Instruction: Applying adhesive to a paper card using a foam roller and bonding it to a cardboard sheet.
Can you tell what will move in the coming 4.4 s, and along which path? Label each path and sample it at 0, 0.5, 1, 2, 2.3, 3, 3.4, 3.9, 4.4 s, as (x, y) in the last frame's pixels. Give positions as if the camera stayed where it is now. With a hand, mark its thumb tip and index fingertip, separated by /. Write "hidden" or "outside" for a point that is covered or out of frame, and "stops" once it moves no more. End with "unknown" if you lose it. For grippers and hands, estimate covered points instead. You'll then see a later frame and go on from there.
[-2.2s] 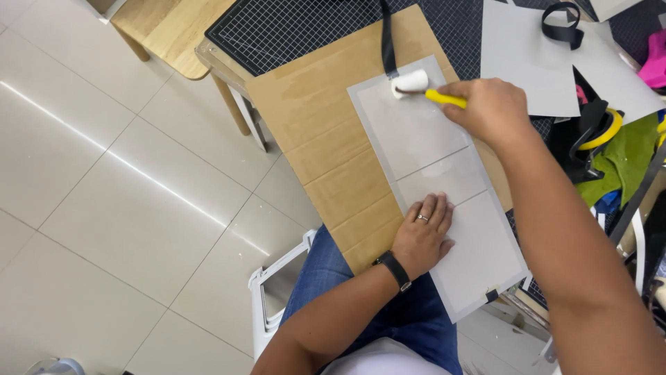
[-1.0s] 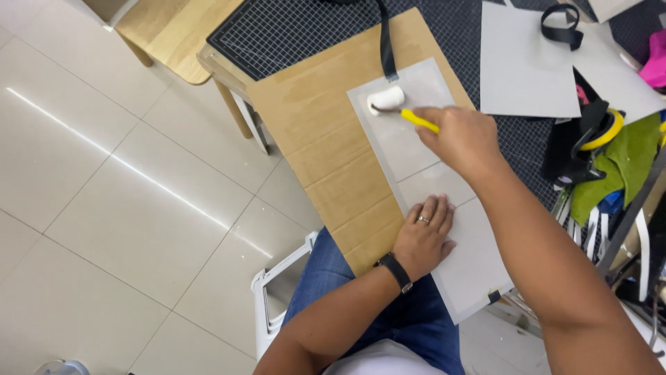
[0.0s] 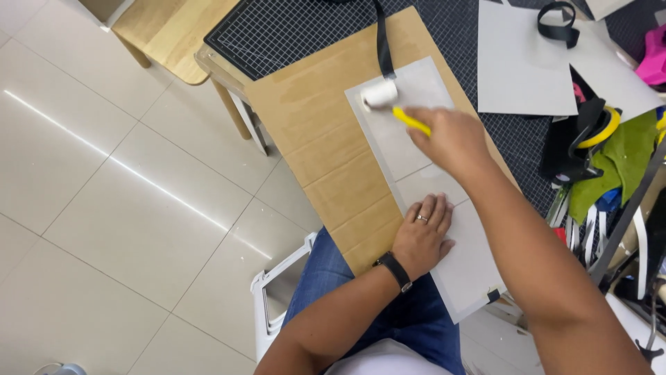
small white foam roller with yellow handle: (398, 111) (400, 125) (380, 101) (384, 109) (429, 201) (436, 216) (435, 216) (400, 142) (432, 165)
left hand: (452, 244)/(450, 207) (454, 244)/(451, 206) (453, 243)/(451, 207) (453, 246)/(450, 212) (452, 247)/(449, 215) (451, 242)/(452, 230) (448, 243)/(451, 230) (447, 248)/(454, 226) (453, 254)/(454, 224)
right hand: (414, 130)/(405, 114) (420, 141)/(411, 126) (397, 117)/(389, 101) (396, 126)/(390, 110) (446, 223)/(438, 210) (451, 239)/(450, 231) (449, 237)/(449, 226) (410, 161)/(407, 144) (446, 183)/(439, 166)

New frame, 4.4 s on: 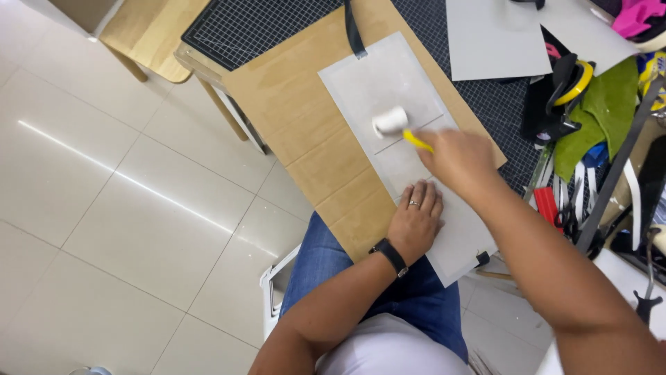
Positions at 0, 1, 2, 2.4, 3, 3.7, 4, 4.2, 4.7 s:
small white foam roller with yellow handle: (408, 135) (431, 134) outside outside outside (469, 134) (430, 139) (442, 129) (416, 146)
right hand: (422, 150)/(415, 136) (447, 149)/(437, 136) outside outside outside (493, 142)/(484, 125) (447, 138)/(437, 132) (465, 129)/(449, 117) (437, 145)/(419, 136)

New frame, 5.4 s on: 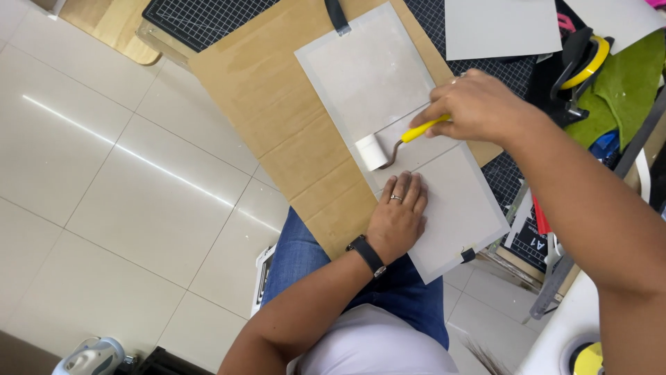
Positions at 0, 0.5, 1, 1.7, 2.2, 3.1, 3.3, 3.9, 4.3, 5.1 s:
small white foam roller with yellow handle: (406, 136) (394, 143) (401, 140) (426, 123) (480, 98) (479, 106) (420, 130) (411, 133) (471, 110) (501, 96)
right hand: (429, 132)/(419, 124) (415, 140)/(405, 131) (423, 138)/(413, 130) (450, 123)/(434, 111) (507, 98)/(491, 84) (507, 108)/(489, 92) (446, 129)/(429, 115) (434, 135)/(419, 119) (497, 110)/(480, 98) (527, 95)/(515, 82)

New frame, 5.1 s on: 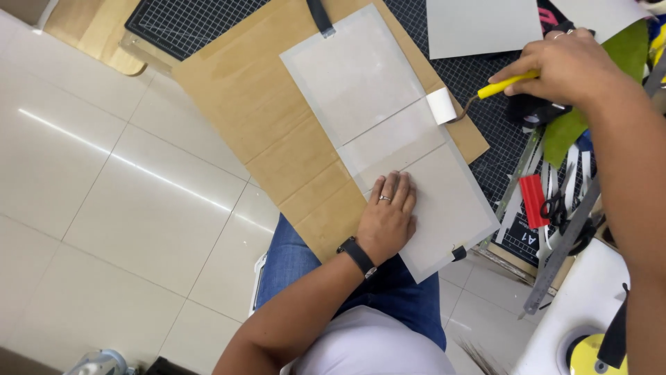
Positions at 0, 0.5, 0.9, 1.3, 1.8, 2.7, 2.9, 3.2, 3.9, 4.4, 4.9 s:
small white foam roller with yellow handle: (483, 93) (386, 174) (369, 171) (325, 92) (314, 74) (314, 76) (313, 74) (307, 61) (333, 79) (375, 133) (380, 109)
right hand: (508, 90)/(496, 78) (395, 192)/(401, 186) (378, 188)/(383, 183) (335, 107)/(334, 93) (324, 88)/(320, 75) (326, 85)/(323, 75) (327, 86)/(323, 75) (320, 72)/(317, 61) (347, 90)/(342, 78) (385, 146)/(387, 139) (394, 123)/(389, 112)

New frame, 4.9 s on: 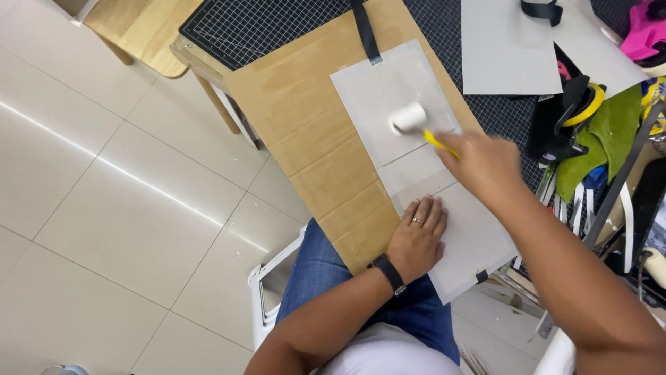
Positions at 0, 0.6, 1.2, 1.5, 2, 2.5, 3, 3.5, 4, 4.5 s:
small white foam roller with yellow handle: (428, 135) (433, 96) (434, 64) (436, 56) (457, 106) (468, 129) (469, 125) (479, 154) (422, 73) (423, 73)
right hand: (442, 150)/(435, 139) (440, 102)/(443, 95) (443, 73)/(441, 63) (447, 65)/(446, 57) (471, 122)/(468, 110) (482, 144)/(479, 132) (483, 139)/(476, 126) (492, 170)/(488, 160) (431, 83)/(428, 69) (435, 85)/(428, 69)

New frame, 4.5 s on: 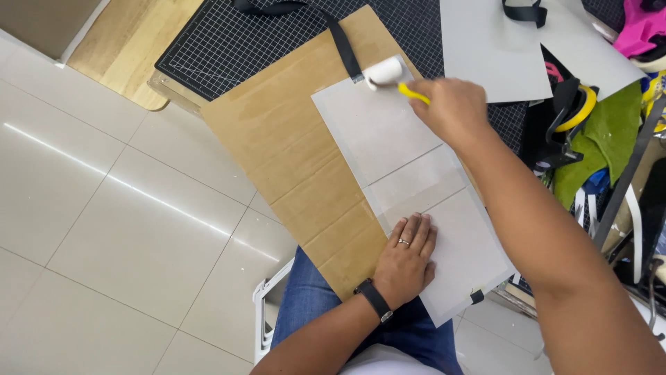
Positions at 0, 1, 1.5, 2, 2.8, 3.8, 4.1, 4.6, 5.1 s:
small white foam roller with yellow handle: (403, 89) (441, 104) (355, 118) (348, 117) (391, 199) outside outside hidden hidden
gray three-panel card with black ribbon: (416, 189) (416, 189) (416, 189) (416, 189) (416, 189) (416, 189) (416, 189) (416, 189) (433, 186)
brown cardboard sheet: (332, 154) (332, 154) (332, 154) (332, 154) (332, 154) (332, 154) (332, 154) (348, 165) (326, 102)
left hand: (434, 262)/(435, 226) (431, 266)/(435, 228) (432, 266)/(436, 229) (433, 266)/(436, 229) (431, 265)/(434, 230) (432, 265)/(436, 232) (377, 252)/(377, 232) (300, 207)/(295, 204) (264, 175)/(262, 161)
right hand: (416, 101)/(408, 84) (458, 114)/(455, 102) (370, 130)/(365, 116) (366, 126)/(362, 115) (406, 211)/(400, 200) outside (633, 259)/(654, 257) (449, 247)/(482, 225) (502, 250)/(529, 213)

